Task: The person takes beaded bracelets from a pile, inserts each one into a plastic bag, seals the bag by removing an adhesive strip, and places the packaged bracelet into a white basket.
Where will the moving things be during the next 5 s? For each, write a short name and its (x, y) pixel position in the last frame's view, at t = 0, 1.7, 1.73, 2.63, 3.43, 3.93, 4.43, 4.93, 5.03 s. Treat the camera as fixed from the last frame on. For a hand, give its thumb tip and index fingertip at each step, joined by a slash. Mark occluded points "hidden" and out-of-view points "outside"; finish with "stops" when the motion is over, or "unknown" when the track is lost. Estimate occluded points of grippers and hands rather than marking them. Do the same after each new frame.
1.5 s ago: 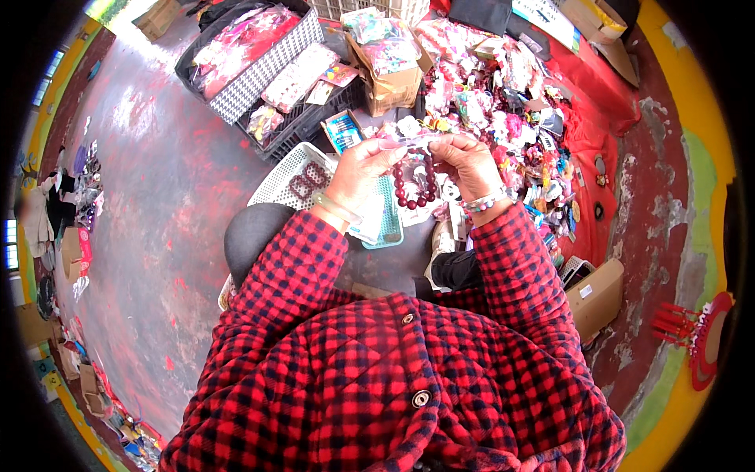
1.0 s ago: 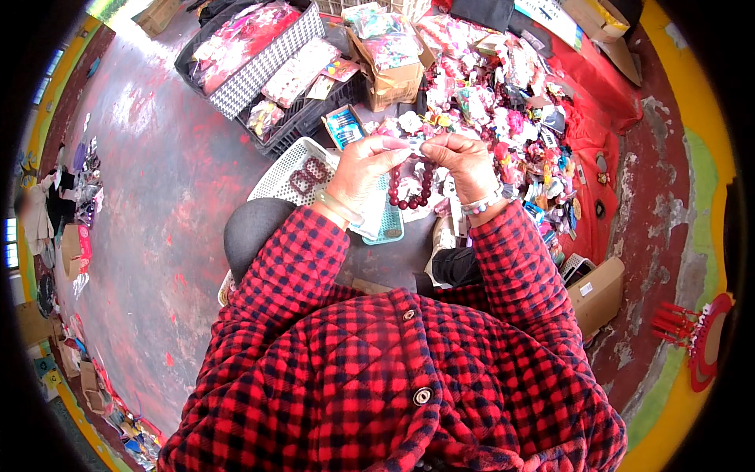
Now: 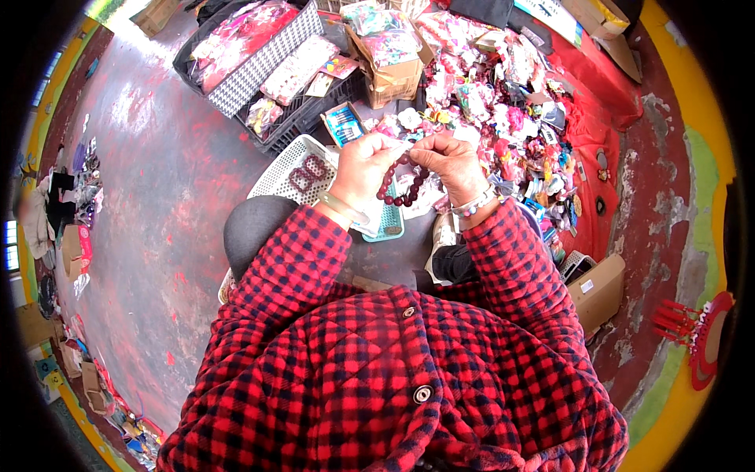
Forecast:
dark red bead bracelet in clear plastic bag: (403, 179) (408, 185) (409, 186) (401, 186) (371, 167) (387, 175) (397, 177) (403, 177) (408, 169)
left hand: (399, 150)/(402, 150) (400, 156)/(401, 158) (399, 156)/(400, 157) (399, 153)/(397, 156) (354, 116)/(362, 125) (373, 133)/(376, 139) (400, 155)/(402, 155) (387, 131)/(405, 138) (384, 135)/(402, 139)
right hand: (414, 153)/(412, 153) (422, 155)/(423, 158) (424, 155)/(424, 157) (411, 157)/(413, 160) (452, 128)/(450, 136) (416, 149)/(415, 148) (418, 153)/(416, 153) (428, 139)/(427, 148) (434, 135)/(434, 144)

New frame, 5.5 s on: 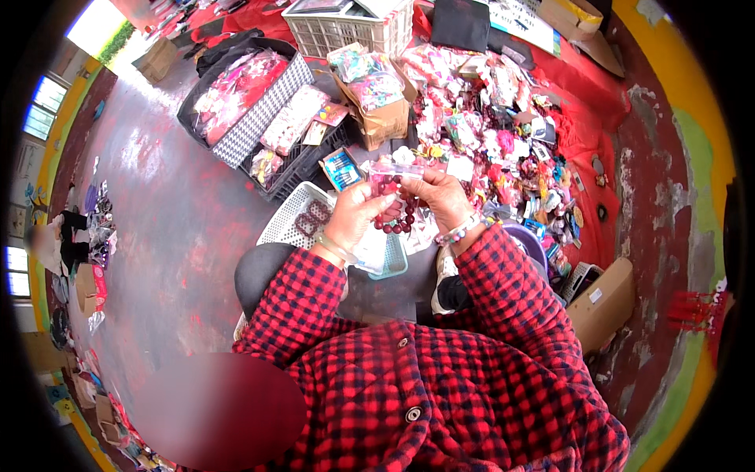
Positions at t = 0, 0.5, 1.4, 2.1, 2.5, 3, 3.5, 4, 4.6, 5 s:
dark red bead bracelet in clear plastic bag: (395, 204) (396, 210) (395, 223) (393, 227) (397, 226) (400, 223) (393, 225) (393, 227) (391, 221) (387, 219)
left hand: (389, 196)/(394, 193) (377, 183)/(380, 179) (382, 195)/(382, 194) (384, 202)/(384, 199) (383, 200)/(386, 200) (386, 194)/(389, 190) (383, 197)/(386, 193) (383, 192)/(388, 191) (374, 186)/(376, 184) (379, 189)/(382, 189)
right hand: (406, 181)/(401, 177) (406, 184)/(401, 181) (397, 195)/(398, 197) (396, 200)/(395, 203) (400, 197)/(405, 200) (405, 189)/(406, 195) (400, 194)/(404, 202) (404, 182)/(402, 197) (398, 187)/(404, 193) (397, 189)/(397, 195)

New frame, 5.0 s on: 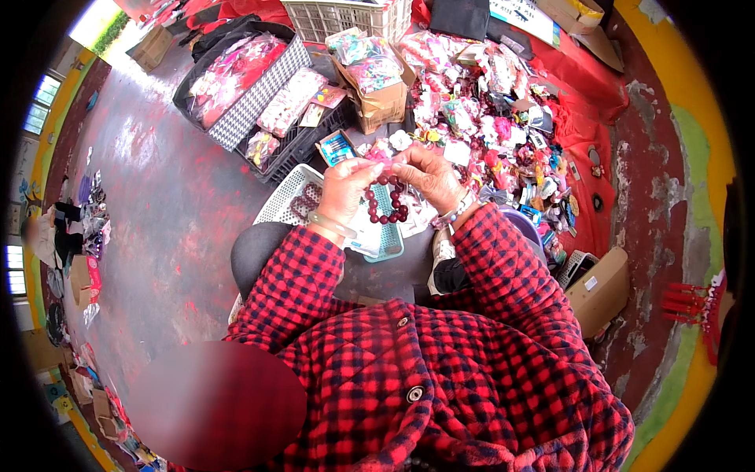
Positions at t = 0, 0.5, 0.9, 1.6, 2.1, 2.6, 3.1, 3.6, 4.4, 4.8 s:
dark red bead bracelet in clear plastic bag: (386, 197) (392, 210) (390, 193) (404, 225) (443, 228) (434, 226) (356, 167) (289, 231) (300, 232) (295, 225)
left hand: (378, 167)/(380, 167) (382, 173)/(386, 172) (364, 152)/(385, 157) (388, 196)/(399, 198) (417, 240)/(426, 236) (398, 240)/(390, 233) (337, 188)/(343, 172) (286, 234)/(286, 239) (295, 240)/(294, 238) (286, 232)/(284, 234)
right hand: (396, 166)/(396, 172) (401, 177)/(403, 180) (417, 154)/(408, 158) (428, 196)/(424, 194) (484, 207)/(480, 201) (473, 200)/(470, 191) (425, 145)/(400, 124) (456, 164)/(448, 164) (460, 176)/(452, 181) (457, 175)/(448, 179)

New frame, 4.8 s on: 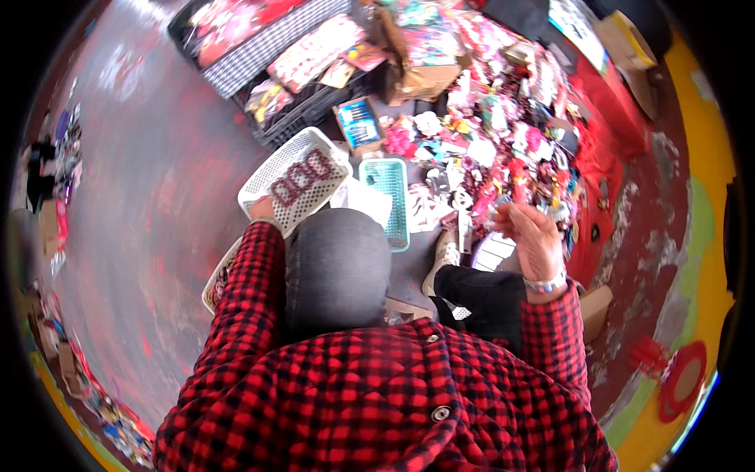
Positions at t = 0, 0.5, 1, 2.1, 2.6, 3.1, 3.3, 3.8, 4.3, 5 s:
red bead bracelet: hidden hidden hidden (491, 173) (523, 170) (498, 196) (489, 193) (452, 165) (488, 217) (499, 186)
grey cloth: hidden hidden hidden hidden hidden hidden (535, 371) (499, 361) (515, 372) (515, 302)
left hand: (273, 199)/(270, 200) (232, 104)/(252, 108) (434, 179)/(429, 183) (438, 192)/(434, 194) (454, 165)/(448, 174) (504, 174)/(518, 172) (494, 172)/(508, 165) (457, 154)/(466, 145) (489, 200)/(506, 193) (452, 170)/(489, 169)
right hand: (518, 209)/(505, 209) (605, 225)/(593, 229) (477, 212)/(477, 208) (504, 176)/(499, 170) (535, 164)/(525, 152) (573, 209)/(563, 180) (578, 258)/(573, 240) (487, 362)/(493, 358) (524, 378)/(522, 369) (502, 224)/(519, 196)

